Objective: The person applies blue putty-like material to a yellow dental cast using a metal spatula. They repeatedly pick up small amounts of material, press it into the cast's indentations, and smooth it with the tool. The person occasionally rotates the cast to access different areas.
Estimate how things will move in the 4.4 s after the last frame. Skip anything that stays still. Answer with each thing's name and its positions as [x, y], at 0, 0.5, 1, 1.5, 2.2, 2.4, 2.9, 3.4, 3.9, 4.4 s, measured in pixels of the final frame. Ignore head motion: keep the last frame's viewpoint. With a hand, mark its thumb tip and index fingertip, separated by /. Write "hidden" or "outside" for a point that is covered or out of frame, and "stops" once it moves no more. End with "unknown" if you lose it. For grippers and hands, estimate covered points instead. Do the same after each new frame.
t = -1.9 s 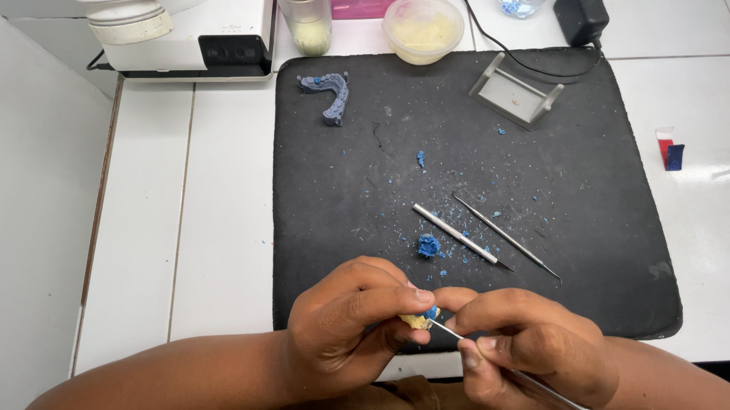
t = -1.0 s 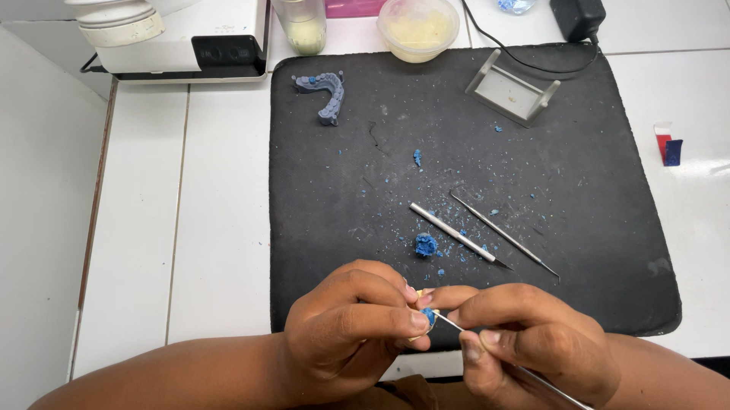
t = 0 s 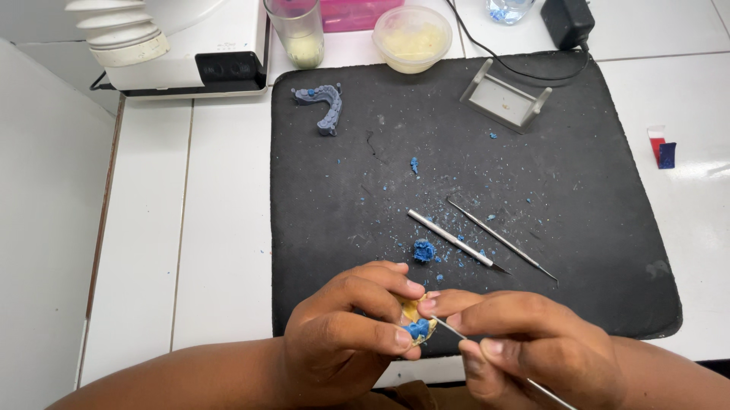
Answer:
yellow dental cast with blue wax: [417, 319] [417, 319] [410, 302] [405, 291] [409, 286] [406, 286] [401, 277] [401, 284] [398, 287] [400, 291]
metal spatula: [513, 370] [539, 343] [492, 331] [498, 328] [492, 324] [487, 324] [519, 342] [503, 356] [504, 357] [503, 366]
left hand: [427, 351]/[402, 341] [420, 367]/[412, 371] [412, 340]/[393, 294] [413, 332]/[396, 300] [393, 313]/[400, 271] [395, 307]/[397, 264] [383, 281]/[396, 253] [399, 309]/[395, 267] [405, 322]/[393, 283] [409, 324]/[398, 289]
right hand: [460, 345]/[487, 335] [462, 342]/[463, 314] [422, 331]/[429, 292] [420, 323]/[436, 292] [419, 329]/[434, 286] [425, 325]/[436, 288] [463, 318]/[469, 285] [451, 335]/[462, 320] [448, 330]/[467, 334] [449, 333]/[467, 341]

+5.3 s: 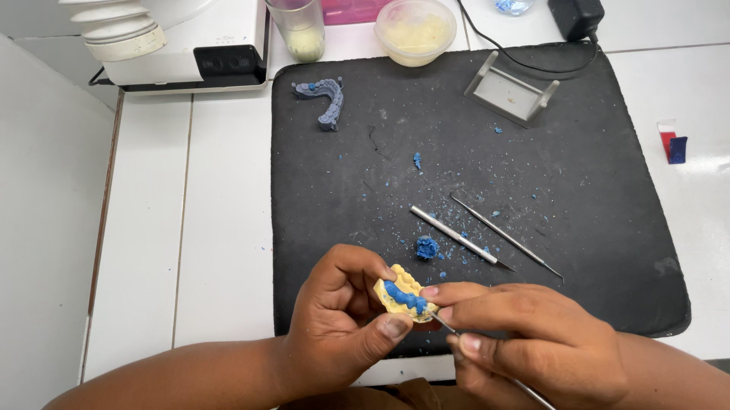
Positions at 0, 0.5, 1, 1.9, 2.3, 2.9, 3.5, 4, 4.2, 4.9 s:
metal spatula: [502, 369] [496, 376] [494, 374] [487, 368] [484, 372] [501, 372] [499, 372] [500, 367] [493, 372] [486, 370]
left hand: [396, 321]/[388, 275] [395, 315]/[391, 270] [396, 315]/[392, 272] [403, 331]/[393, 286] [407, 338]/[393, 294] [395, 321]/[393, 278] [395, 314]/[391, 273] [398, 319]/[391, 275] [400, 324]/[390, 277] [404, 327]/[391, 285]
right hand: [456, 349]/[470, 337] [470, 351]/[459, 334] [468, 346]/[472, 337] [451, 349]/[466, 343] [446, 341]/[471, 342] [458, 351]/[486, 352] [460, 348]/[469, 342] [446, 337]/[465, 337] [445, 343]/[470, 342] [448, 331]/[479, 348]

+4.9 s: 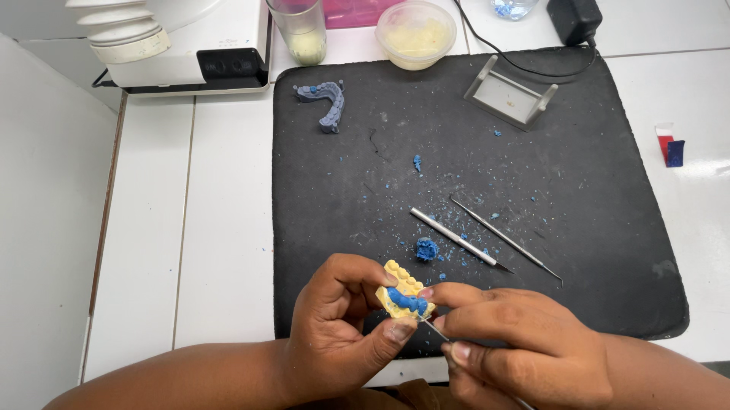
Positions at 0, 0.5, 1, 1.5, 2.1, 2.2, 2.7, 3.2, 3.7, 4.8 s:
yellow dental cast with blue wax: [405, 295] [409, 296] [417, 314] [412, 322] [418, 315] [418, 316] [410, 326] [404, 332] [425, 301] [415, 297]
metal spatula: [485, 370] [499, 371] [520, 357] [506, 369] [500, 377] [500, 377] [517, 342] [467, 336] [491, 316] [570, 347]
left hand: [403, 327]/[391, 285] [412, 334]/[393, 290] [394, 294]/[428, 280] [402, 293]/[440, 289] [410, 305]/[434, 282] [409, 303]/[435, 281] [404, 290]/[443, 298] [407, 279]/[438, 280] [419, 332]/[430, 262] [421, 357]/[423, 256]
right hand: [447, 331]/[478, 349] [447, 343]/[475, 344] [477, 342]/[491, 335] [461, 356]/[484, 345] [447, 361]/[477, 357] [447, 361]/[480, 360] [465, 360]/[458, 325] [415, 332]/[412, 295] [438, 301]/[452, 283] [572, 339]/[520, 296]

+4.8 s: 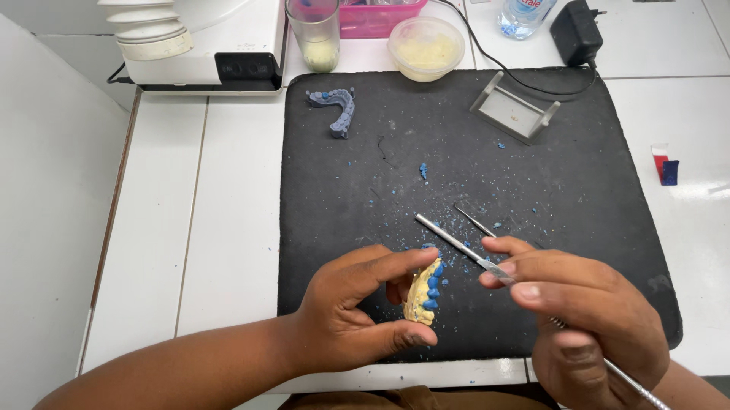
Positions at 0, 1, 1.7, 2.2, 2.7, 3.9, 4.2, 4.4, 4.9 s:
yellow dental cast with blue wax: [423, 293] [406, 292] [407, 291] [408, 291] [416, 297] [420, 304] [421, 306] [420, 305] [417, 302]
metal spatula: [573, 338] [501, 356] [500, 356] [493, 358] [507, 355] [501, 368] [506, 368] [501, 366] [493, 366]
left hand: [428, 351]/[432, 254] [433, 328]/[401, 276] [433, 323]/[403, 270] [429, 317]/[403, 269] [433, 344]/[420, 261] [433, 343]/[432, 262] stops
right hand: [575, 331]/[526, 292] [459, 341]/[463, 330] [460, 338]/[464, 331] [456, 339]/[467, 336] [475, 347]/[486, 332] [476, 352]/[470, 347] [495, 363]/[495, 346] [486, 367]/[491, 346] [463, 352]/[485, 349]

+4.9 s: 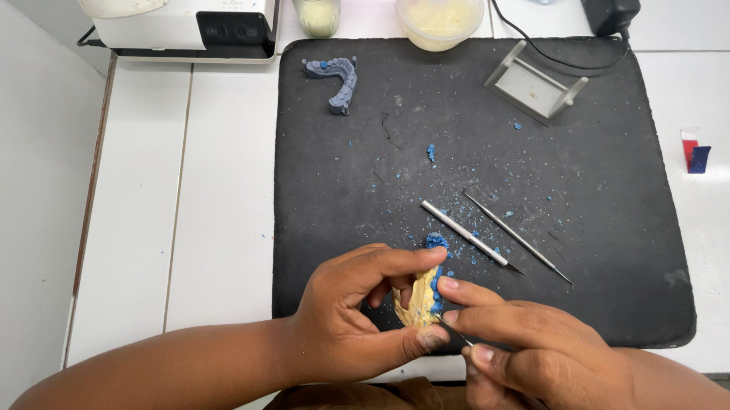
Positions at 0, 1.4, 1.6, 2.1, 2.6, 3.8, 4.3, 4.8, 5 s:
yellow dental cast with blue wax: [421, 298] [430, 301] [432, 310] [425, 314] [416, 304] [411, 295] stops
metal spatula: [502, 369] [543, 366] [539, 367] [527, 374] [519, 372] [531, 370] [528, 374] [526, 377] [524, 378]
left hand: [437, 343]/[438, 258] [427, 361]/[443, 257] [435, 371]/[436, 279] [444, 349]/[424, 298] [443, 330]/[430, 305] [439, 314]/[440, 320] [438, 315]/[438, 320] [447, 321]/[437, 320] [446, 319]/[432, 320]
right hand: [469, 352]/[494, 351] [495, 349]/[524, 334] [490, 352]/[511, 340] [484, 348]/[507, 349] [473, 345]/[496, 351] [476, 337]/[503, 352] stops

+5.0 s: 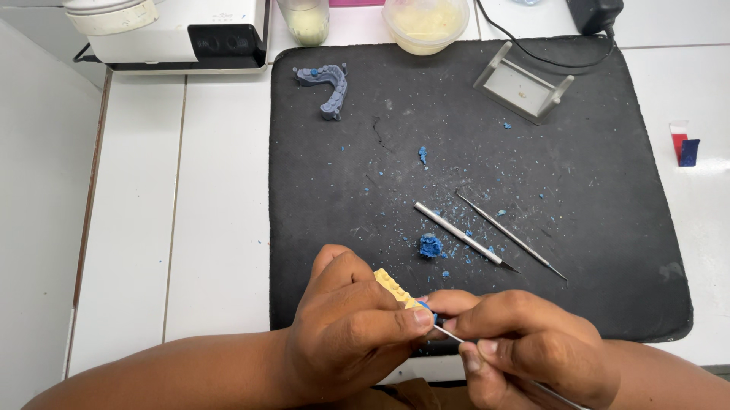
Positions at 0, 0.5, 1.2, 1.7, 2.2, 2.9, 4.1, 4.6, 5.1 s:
yellow dental cast with blue wax: [405, 297] [413, 311] [419, 306] [419, 312] [419, 312] [421, 313] [423, 318] [416, 314] [413, 317]
metal spatula: [518, 374] [523, 367] [511, 364] [502, 363] [501, 365] [496, 368] [496, 373] [547, 356] [520, 362]
left hand: [440, 318]/[424, 318] [450, 349]/[404, 302] [415, 352]/[433, 261] [422, 362]/[433, 263] [422, 363]/[433, 264] [429, 367]/[435, 265] [435, 365]/[435, 275] [384, 331]/[430, 278] [385, 328]/[431, 289]
right hand: [471, 333]/[495, 347] [468, 342]/[492, 338] [473, 351]/[493, 333] [461, 350]/[490, 340] [457, 350]/[491, 345] [456, 351]/[489, 348] [445, 342]/[482, 345] [492, 345]/[510, 331] [483, 353]/[497, 334]

